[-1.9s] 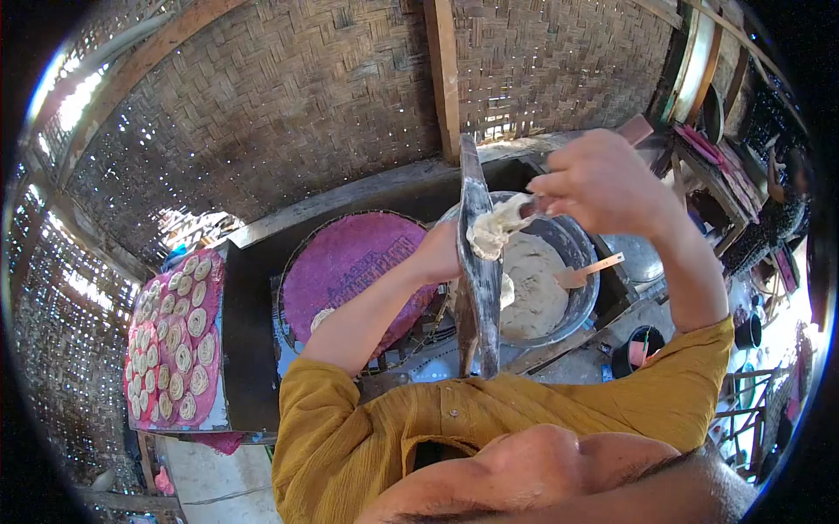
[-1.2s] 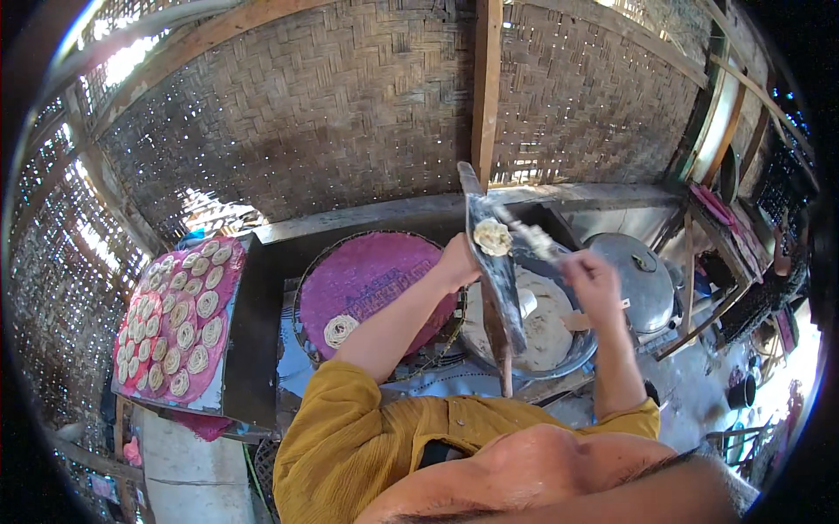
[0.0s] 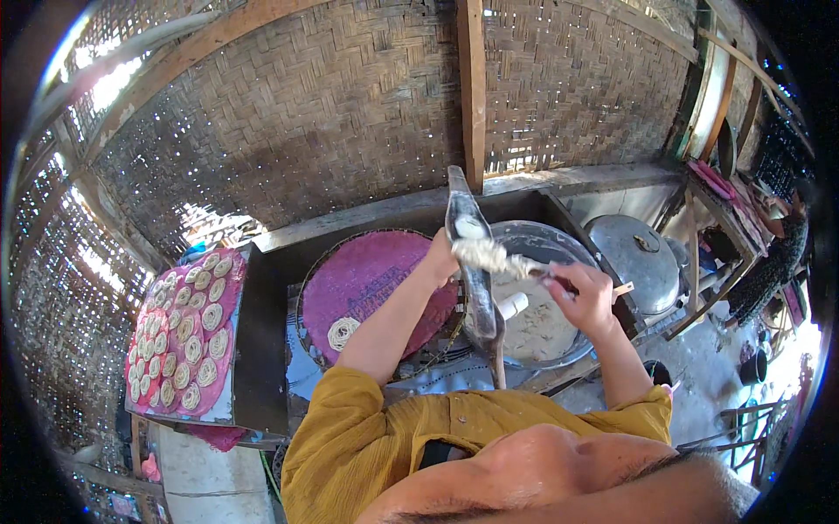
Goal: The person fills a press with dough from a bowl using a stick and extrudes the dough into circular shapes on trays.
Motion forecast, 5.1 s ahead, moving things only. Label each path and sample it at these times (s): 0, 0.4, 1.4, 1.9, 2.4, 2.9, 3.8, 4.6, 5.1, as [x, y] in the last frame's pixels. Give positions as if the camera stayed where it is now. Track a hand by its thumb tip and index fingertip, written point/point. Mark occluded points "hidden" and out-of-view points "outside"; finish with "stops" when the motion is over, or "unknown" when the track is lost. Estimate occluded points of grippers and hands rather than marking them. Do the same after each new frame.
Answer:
dark wooden press handle with metal barrel: [469, 242] [372, 213] [384, 207] [360, 220] [359, 277] [386, 288] [405, 288] [379, 282] [356, 273]
wooden press plunger with white piston: [496, 318] [461, 291] [473, 274] [451, 287] [483, 289] [404, 249] [421, 253] [405, 267] [390, 264]
dough-covered stick: [514, 263] [538, 242] [529, 279] [560, 301] [554, 334] stops
left hand: [480, 240]/[487, 234] [387, 223]/[397, 206] [407, 209]/[412, 192] [388, 227]/[397, 206] [388, 247]/[400, 218] [406, 314]/[407, 277] [301, 207]/[331, 181] [282, 224]/[313, 191] [265, 221]/[295, 185]
right hand: [554, 283]/[557, 270] [562, 270]/[563, 266] [550, 306]/[549, 311] [572, 315]/[578, 311] [535, 296]/[467, 294] [444, 325]/[417, 262] [493, 268]/[473, 301] [468, 298]/[477, 303] [465, 303]/[466, 293]

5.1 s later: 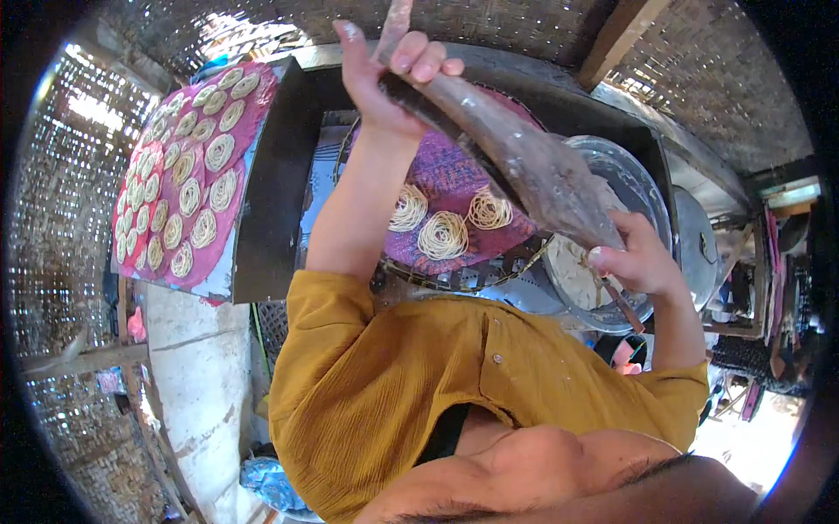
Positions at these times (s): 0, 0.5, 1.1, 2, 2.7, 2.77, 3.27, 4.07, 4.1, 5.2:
dark wooden press handle with metal barrel: [478, 157] [514, 179] [529, 137] [441, 148] [410, 124] [411, 137] [446, 132] [498, 109] [497, 109] [563, 206]
wooden press plunger with white piston: [537, 170] [563, 195] [572, 165] [484, 146] [464, 125] [461, 129] [499, 147] [539, 130] [540, 130] [700, 311]
round woven tray with purple mat: [446, 186] [446, 186] [446, 186] [446, 186] [446, 186] [446, 186] [446, 186] [446, 186] [450, 182] [444, 165]
left hand: [339, 31]/outside [492, 66]/[551, 92] [510, 199]/[505, 182] [327, 67]/[377, 39] [277, 45]/[325, 5] [275, 50]/[325, 12] [410, 68]/[458, 69] [443, 165]/[439, 132] [439, 164]/[435, 128] [546, 226]/[547, 211]
right hand: [596, 261]/[584, 232] [609, 287]/[596, 260] [603, 244]/[593, 228] [535, 180]/[546, 207] [528, 174]/[533, 167] [527, 180]/[531, 173] [553, 200]/[554, 194] [570, 196]/[566, 191] [571, 198]/[567, 195] [750, 317]/[768, 309]

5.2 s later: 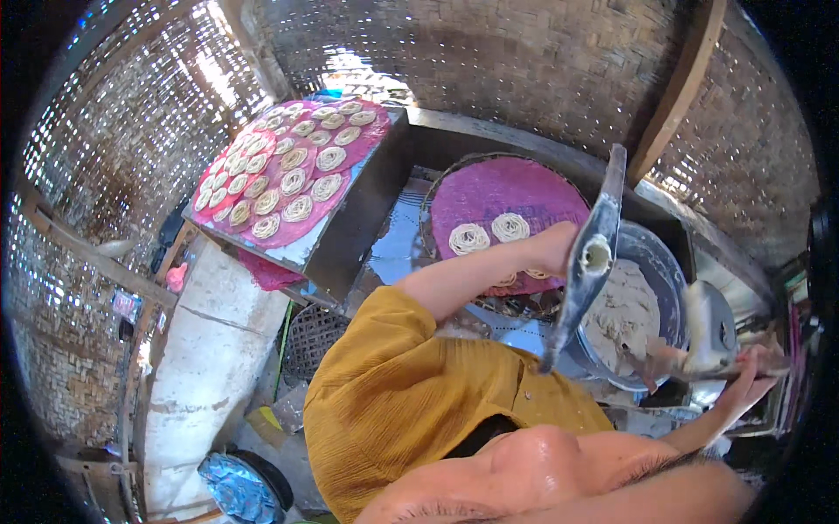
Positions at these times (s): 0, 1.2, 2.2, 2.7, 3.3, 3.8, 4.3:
dark wooden press handle with metal barrel: [594, 257] [511, 220] [590, 255] [610, 281] [604, 250] [613, 278] [627, 248]
wooden press plunger with white piston: [708, 356] [575, 284] [594, 298] [613, 312] [596, 295] [576, 310] [626, 313]
dough-covered stick: [634, 363] [629, 361] [687, 281] [673, 279] [696, 263] [656, 280] [665, 259]
left hand: [578, 271]/[581, 261] [523, 260]/[534, 214] [591, 267]/[596, 249] [619, 286]/[624, 264] [610, 257]/[613, 240] [618, 282]/[616, 261] [637, 262]/[643, 233]
right hand: [756, 352]/[773, 343] [635, 374]/[637, 375] [696, 333]/[692, 314] [699, 305]/[698, 282] [734, 310]/[745, 301] [666, 301]/[670, 298] [669, 295]/[679, 292]

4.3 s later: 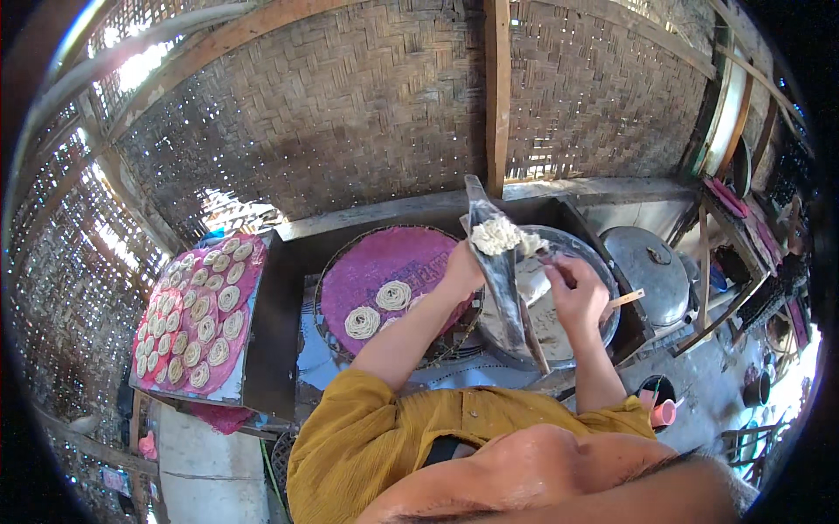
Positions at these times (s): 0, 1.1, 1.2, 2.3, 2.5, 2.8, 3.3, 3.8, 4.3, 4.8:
dark wooden press handle with metal barrel: [496, 255] [378, 240] [378, 233] [402, 292] [399, 299] [380, 310] [287, 369] [328, 343] [400, 297] [413, 302]
wooden press plunger with white piston: [527, 308] [463, 288] [470, 289] [420, 266] [409, 273] [394, 290] [250, 375] [322, 321] [429, 253] [434, 281]
dough-covered stick: [527, 245] [582, 313] hidden hidden hidden hidden hidden hidden hidden hidden
round woven tray with purple mat: [399, 291] [399, 291] [399, 291] [399, 291] [399, 291] [399, 291] [400, 306] [387, 306] stops
left hand: [511, 261]/[504, 234] [417, 254]/[418, 233] [408, 253]/[412, 225] [417, 326]/[416, 296] [428, 340]/[420, 295] [417, 346]/[407, 300] [277, 344]/[278, 331] [352, 341]/[336, 302] [322, 205]/[356, 164] [328, 235]/[351, 232]
right hand: [552, 270]/[562, 261] [579, 318]/[585, 308] [554, 313]/[499, 307] [448, 343]/[433, 279] [436, 347]/[424, 284] [422, 345]/[409, 276] [483, 280]/[481, 286] [465, 355]/[451, 351] [511, 294]/[469, 327] [494, 304]/[484, 324]

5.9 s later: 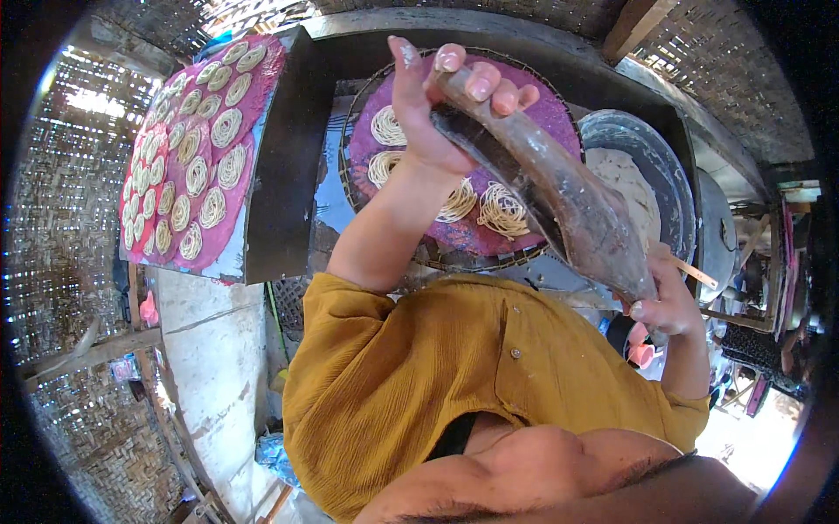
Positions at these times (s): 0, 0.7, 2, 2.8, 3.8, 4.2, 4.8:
dark wooden press handle with metal barrel: [524, 190] [536, 155] [511, 117] [497, 110] [557, 85] [563, 150] [565, 134]
wooden press plunger with white piston: [577, 203] [583, 179] [556, 120] [555, 128] [596, 109] [599, 142] [606, 148]
left hand: [393, 48]/[445, 65] [528, 183]/[526, 180] [386, 12]/outside outside [518, 144]/[507, 122] outside [450, 12]/[509, 0]
right hand: [636, 317]/[614, 273] [626, 289]/[611, 243] [607, 175]/[600, 189] [611, 204]/[598, 196] [626, 183]/[617, 183] [649, 199]/[619, 227] [648, 203]/[641, 224]

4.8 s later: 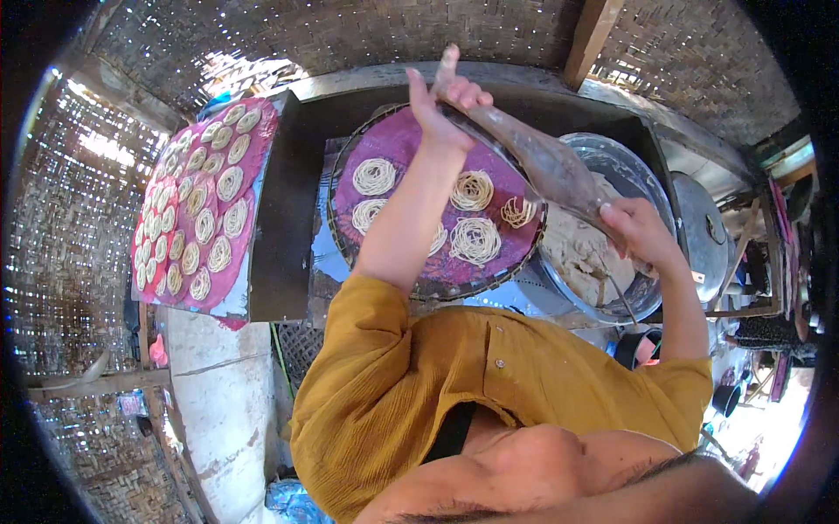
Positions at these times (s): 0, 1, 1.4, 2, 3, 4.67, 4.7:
dark wooden press handle with metal barrel: [514, 162] [508, 175] [524, 160] [544, 137] [277, 293] [556, 230] [557, 227]
wooden press plunger with white piston: [553, 168] [562, 194] [568, 179] [581, 163] [248, 278] [689, 325] [696, 325]
round woven tray with purple mat: [438, 200] [438, 200] [438, 200] [438, 200] [436, 195] [437, 222] [437, 222]
left hand: [404, 72]/[452, 51] [401, 72]/[458, 63] [516, 86]/[545, 101] [526, 176]/[525, 181] [290, 243]/[276, 244] [567, 251]/[576, 221] [571, 248]/[580, 210]
right hand: [603, 209]/[605, 232] [611, 248]/[605, 251] [609, 243]/[610, 249] [613, 223]/[611, 226] [540, 176]/[536, 185] [733, 310]/[764, 288] [747, 312]/[778, 293]

